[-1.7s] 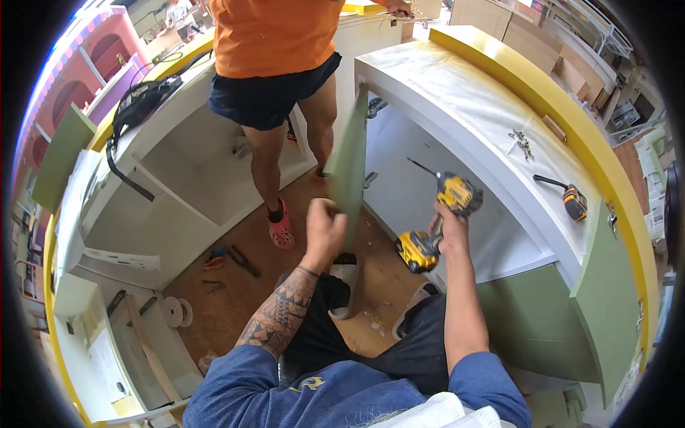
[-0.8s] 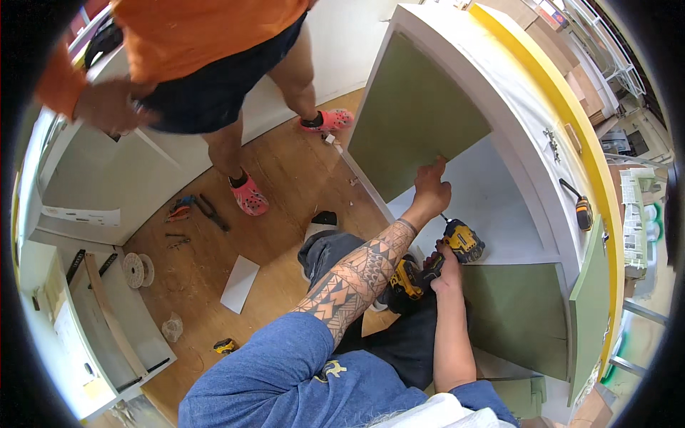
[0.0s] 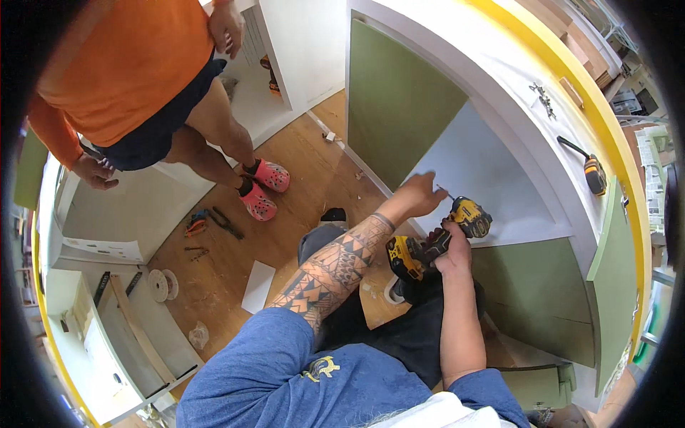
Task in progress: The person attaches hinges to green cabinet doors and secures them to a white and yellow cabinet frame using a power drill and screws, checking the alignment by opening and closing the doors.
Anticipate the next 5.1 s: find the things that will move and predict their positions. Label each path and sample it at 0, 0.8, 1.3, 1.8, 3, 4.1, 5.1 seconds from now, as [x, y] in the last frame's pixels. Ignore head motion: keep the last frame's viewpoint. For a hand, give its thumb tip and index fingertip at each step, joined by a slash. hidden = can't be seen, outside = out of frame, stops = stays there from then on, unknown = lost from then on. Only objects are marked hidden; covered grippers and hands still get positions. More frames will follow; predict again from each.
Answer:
yellow and black cordless drill: [441, 238] [419, 237] [413, 249] [416, 219] [405, 270] [429, 245] [436, 268]
green cabinet door with hinges: [398, 105] [398, 105] [398, 112] [338, 114] [332, 95] stops
green cabinet door with hinges: [613, 280] [613, 280] [613, 280] [613, 280] [613, 280] [606, 286] [578, 395]
left hand: [442, 188]/[428, 168] [448, 233]/[435, 238] [445, 249]/[432, 246] [441, 230]/[426, 228] [403, 183]/[398, 190] [398, 182]/[393, 185] [418, 169]/[430, 193]
right hand: [445, 219]/[444, 219] [474, 194]/[477, 197] [430, 121]/[444, 126] [311, 134]/[347, 115] [481, 334]/[490, 327] [613, 351]/[608, 341] unknown

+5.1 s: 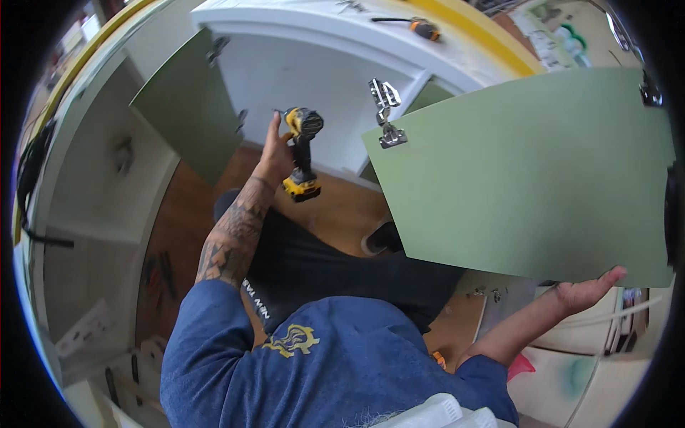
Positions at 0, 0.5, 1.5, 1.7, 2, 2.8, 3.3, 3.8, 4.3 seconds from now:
yellow and black cordless drill: [301, 150] [275, 157] [272, 171] [276, 171] [272, 176] stops
green cabinet door with hinges: [524, 177] [390, 91] [338, 119] [339, 122] [338, 124] [381, 129] [375, 129] [363, 134] [379, 146]
left hand: [283, 112]/[308, 127] [281, 135]/[281, 142] [279, 161]/[278, 163] [282, 156]/[283, 161] [281, 132]/[265, 137] [343, 92]/[332, 89] [329, 95]/[319, 89] [257, 314]/[255, 317] [242, 301]/[244, 307]
right hand: [623, 269]/[618, 242] [440, 134]/[443, 128] [372, 152]/[377, 149] [376, 147]/[379, 145] [382, 147]/[382, 145] [413, 146]/[419, 140] [409, 140]/[425, 144] [388, 161]/[394, 168] [328, 214]/[331, 214]

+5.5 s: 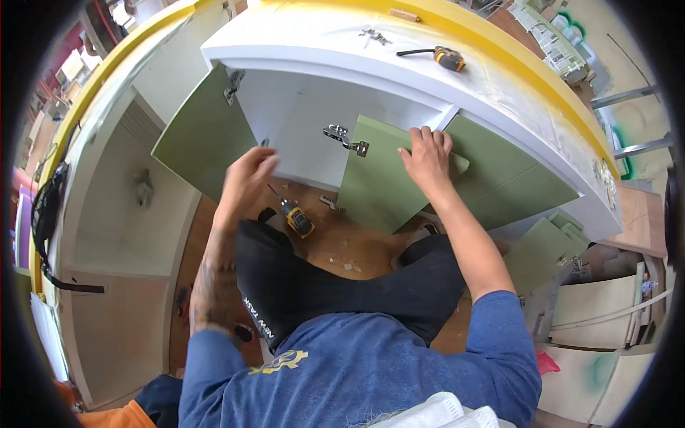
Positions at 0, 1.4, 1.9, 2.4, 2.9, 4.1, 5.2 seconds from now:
green cabinet door with hinges: [391, 177] [446, 216] [450, 213] [443, 209] [441, 208] [443, 206] [420, 195]
left hand: [272, 162]/[272, 153] [417, 193]/[397, 172] [422, 185]/[405, 168] unknown
right hand: [403, 150]/[414, 131] [447, 178]/[446, 169] [450, 169]/[451, 163] [447, 166]/[449, 160] [443, 162]/[445, 158] [448, 124]/[462, 129] [436, 119]/[447, 119]

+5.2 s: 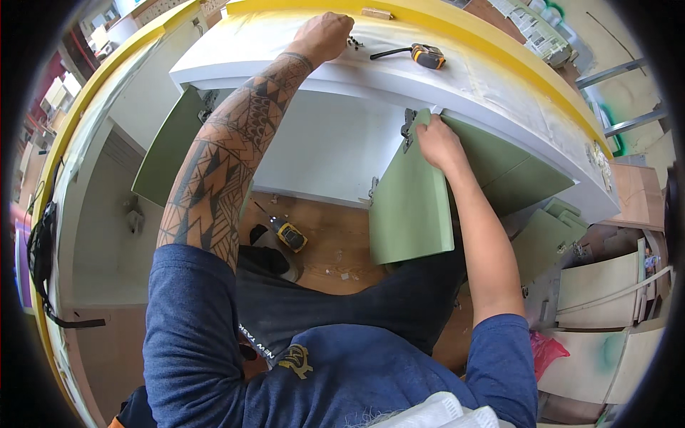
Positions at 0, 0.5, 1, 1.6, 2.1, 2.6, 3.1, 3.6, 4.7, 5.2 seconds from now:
yellow and black cordless drill: [288, 234] [288, 234] [288, 234] [288, 234] [288, 234] [288, 234] [288, 234] [284, 232] [303, 186] [280, 147]
small metal screw: [351, 42] hidden hidden hidden hidden hidden hidden hidden [354, 131] [360, 108]
left hand: [338, 29]/[345, 27] [260, 60]/[267, 58] [261, 211]/[263, 215] [254, 197]/[255, 200] [261, 191]/[262, 194] [262, 193]/[264, 197] [262, 193]/[266, 198] [292, 230]/[292, 227] [319, 200]/[324, 186] [311, 144]/[320, 146]
right hand: [421, 121]/[433, 119] [423, 125]/[425, 120] [432, 122]/[437, 121] [436, 123]/[442, 119] [444, 124]/[451, 122] [445, 127]/[454, 124] [444, 124]/[453, 121] [448, 125]/[459, 122] [429, 120]/[439, 123] [433, 123]/[445, 124]

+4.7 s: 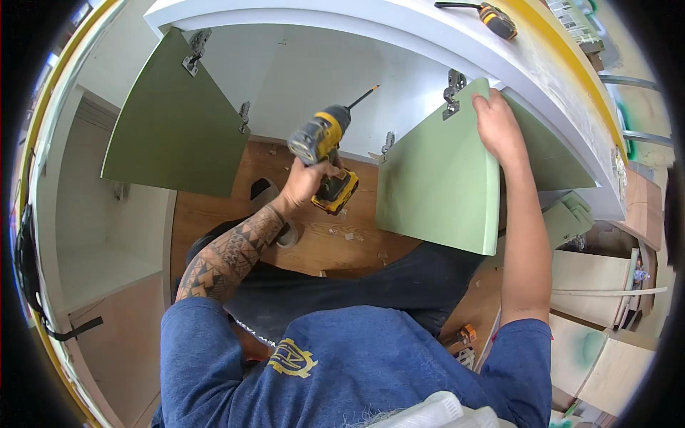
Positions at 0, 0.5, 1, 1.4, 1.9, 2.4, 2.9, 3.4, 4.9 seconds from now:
yellow and black cordless drill: [323, 158] [295, 107] [296, 79] [303, 73] [311, 78] [316, 78] [320, 79] [321, 79] [324, 75]
green cabinet door with hinges: [441, 180] [429, 169] [432, 164] stops
small metal screw: [380, 86] [398, 62] [425, 66] [432, 69] [441, 72] [445, 75] stops
left hand: [333, 165]/[339, 147] [329, 98]/[338, 100] [341, 85]/[347, 89] [353, 74]/[359, 84] [360, 74]/[365, 83] [365, 74]/[372, 83] stops
right hand: [479, 90]/[483, 93] [485, 97]/[492, 98] [488, 109]/[501, 108] [485, 111]/[497, 110] [487, 105]/[497, 108] stops

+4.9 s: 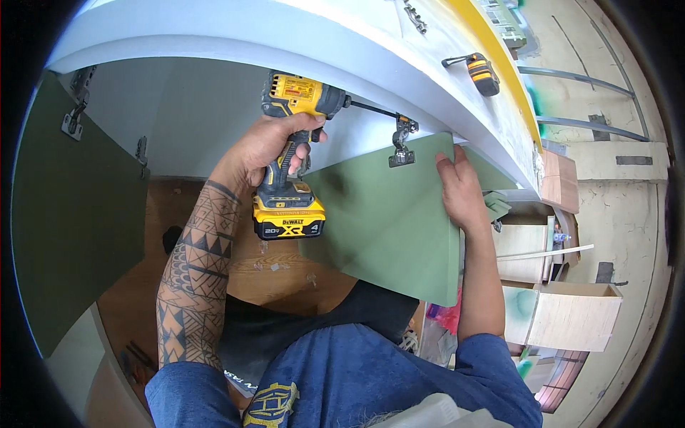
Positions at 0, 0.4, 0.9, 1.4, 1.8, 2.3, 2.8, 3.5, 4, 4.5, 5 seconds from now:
yellow and black cordless drill: [293, 150] [290, 151] [294, 154] [293, 152] [256, 160] [244, 158] [265, 170] [237, 218] [243, 223] [245, 186] [244, 162]
green cabinet door with hinges: [387, 216] [390, 215] [388, 217] [389, 211] [436, 245] [436, 245] [436, 245] [436, 245] [436, 245] [411, 194] [404, 199]
small metal screw: hidden hidden hidden hidden [423, 32] [446, 25] [522, 113] [369, 139] [361, 160] [345, 102] [312, 104]
left hand: [323, 118]/[321, 130] [318, 120]/[316, 125] [322, 121]/[320, 127] [320, 116]/[321, 132] [277, 112]/[280, 123] [257, 101]/[266, 117] [285, 116]/[294, 131] [262, 184]/[263, 178] [264, 185]/[268, 189] [256, 146]/[268, 156] [254, 131]/[260, 140]
right hand: [443, 152]/[446, 146] [441, 152]/[443, 146] [440, 151]/[441, 146] [437, 143]/[438, 138] [487, 100]/[489, 97] [446, 22]/[449, 16] [515, 102]/[504, 93] [379, 131]/[370, 130] [366, 157]/[357, 154] [331, 235]/[333, 241] [336, 232]/[342, 223]

